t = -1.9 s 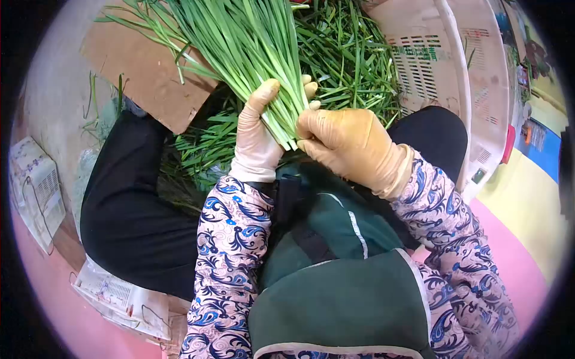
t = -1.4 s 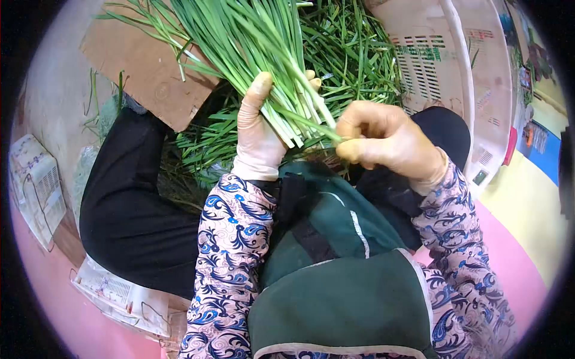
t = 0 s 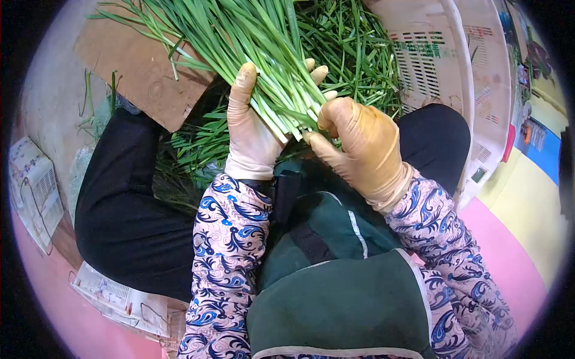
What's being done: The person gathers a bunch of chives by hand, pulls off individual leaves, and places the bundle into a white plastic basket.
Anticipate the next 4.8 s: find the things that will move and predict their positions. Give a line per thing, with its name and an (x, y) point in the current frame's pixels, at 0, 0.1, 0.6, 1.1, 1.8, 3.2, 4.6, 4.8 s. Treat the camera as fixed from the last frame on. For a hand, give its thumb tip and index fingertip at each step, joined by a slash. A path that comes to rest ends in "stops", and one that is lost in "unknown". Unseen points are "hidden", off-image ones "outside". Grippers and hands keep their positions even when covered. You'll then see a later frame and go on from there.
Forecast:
bunch of green chives: (249, 43) (250, 44) (252, 47) (249, 47) (246, 32) (242, 43) (255, 44) (256, 42)
single chive leaf: (301, 117) (300, 116) (308, 120) (368, 89) (405, 37) (318, 76) hidden hidden
left hand: (241, 66)/(293, 52) (245, 66)/(292, 52) (238, 68)/(295, 53) (237, 71)/(285, 51) (232, 59)/(303, 43) (232, 62)/(288, 48) (248, 63)/(286, 46) (250, 64)/(278, 49)
right hand: (317, 135)/(330, 125) (318, 130)/(328, 122) (334, 143)/(345, 142) (489, 132)/(465, 117) (392, 74)/(379, 75) (337, 156)/(335, 142) (295, 92)/(312, 46) (304, 79)/(315, 46)

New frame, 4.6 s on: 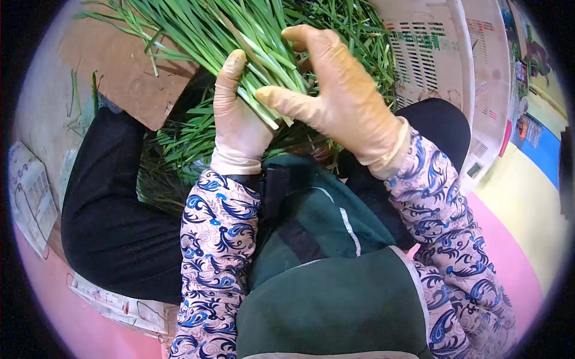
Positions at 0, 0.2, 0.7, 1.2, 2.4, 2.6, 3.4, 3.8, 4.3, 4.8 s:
left hand: (227, 55)/(270, 36) (230, 56)/(262, 39) (245, 56)/(268, 39) (254, 58)/(267, 44) (245, 50)/(261, 38) (248, 53)/(261, 40) (271, 61)/(276, 45) (262, 57)/(275, 41) (262, 49)/(276, 38) (264, 65)/(270, 54)
right hand: (278, 86)/(298, 35) (289, 71)/(302, 35) (287, 74)/(300, 38) (289, 68)/(299, 32) (283, 69)/(295, 39) (283, 67)/(295, 42) (282, 66)/(295, 40) (281, 69)/(297, 45) (280, 69)/(295, 49) (286, 52)/(281, 38)

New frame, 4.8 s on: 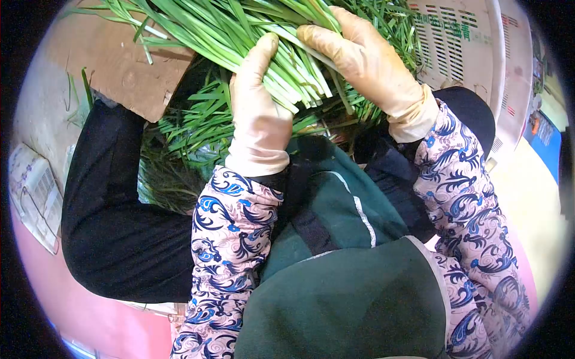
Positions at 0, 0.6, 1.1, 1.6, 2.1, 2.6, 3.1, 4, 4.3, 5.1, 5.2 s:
bunch of green chives: (238, 22) (237, 27) (244, 28) (246, 28) (244, 27) (245, 27) (247, 30) (243, 31) (239, 31) (248, 29) (248, 29)
left hand: (275, 47)/(283, 34) (277, 50)/(275, 36) (281, 48)/(284, 31) (288, 57)/(294, 41) (286, 58)/(293, 46) (274, 48)/(287, 36) (285, 53)/(292, 38) (278, 47)/(282, 35) (279, 52)/(283, 42) (312, 72)/(309, 47) (309, 71)/(307, 51)
right hand: (303, 34)/(296, 16) (295, 55)/(313, 38) (300, 63)/(307, 35) (302, 62)/(321, 41) (306, 62)/(321, 44) (302, 65)/(317, 40) (305, 68)/(320, 39) (303, 47)/(315, 36) (299, 56)/(322, 47) (305, 57)/(331, 52) (307, 57)/(336, 50)

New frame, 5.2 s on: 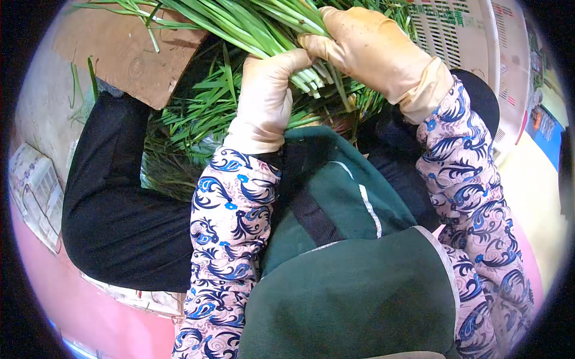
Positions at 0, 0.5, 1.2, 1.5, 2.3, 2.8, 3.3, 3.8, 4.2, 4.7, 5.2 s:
bunch of green chives: (252, 16) (255, 21) (252, 24) (235, 20) outside outside outside outside outside outside outside
left hand: (310, 53)/(308, 36) (313, 57)/(312, 35) (297, 57)/(294, 38) (295, 57)/(289, 38) (292, 58)/(296, 46) (288, 57)/(291, 45) (290, 63)/(294, 53) (297, 76)/(311, 51) (312, 76)/(326, 59) (302, 71)/(307, 64) (299, 85)/(304, 79)
right hand: (307, 39)/(335, 34) (305, 38)/(315, 44) (300, 54)/(300, 63) (299, 42)/(305, 61) unknown

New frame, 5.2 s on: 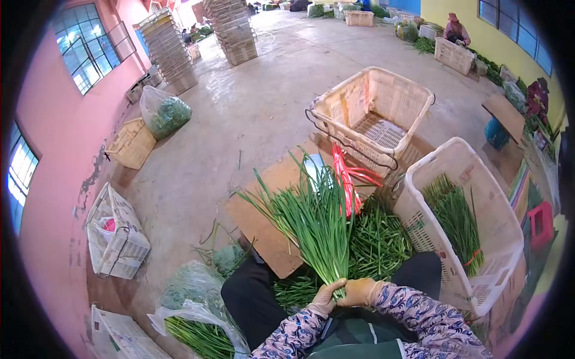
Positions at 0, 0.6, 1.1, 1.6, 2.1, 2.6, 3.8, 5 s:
bunch of green chives: (316, 224) (316, 224) (316, 225) (321, 236) (360, 227) (375, 235) (330, 258) (329, 263)
left hand: (342, 282)/(345, 280) (336, 280)/(346, 273) (339, 282)/(347, 278) (337, 294)/(342, 290) (363, 308)/(361, 298) (367, 317)/(365, 310) (330, 311)/(331, 305) (333, 303)/(341, 299)
right hand: (337, 304)/(351, 296) (334, 319)/(336, 318) (334, 317)/(338, 318) (349, 264)/(338, 276) (361, 260)/(338, 257) (386, 247)/(348, 248) (342, 279)/(343, 288) (344, 274)/(345, 274)

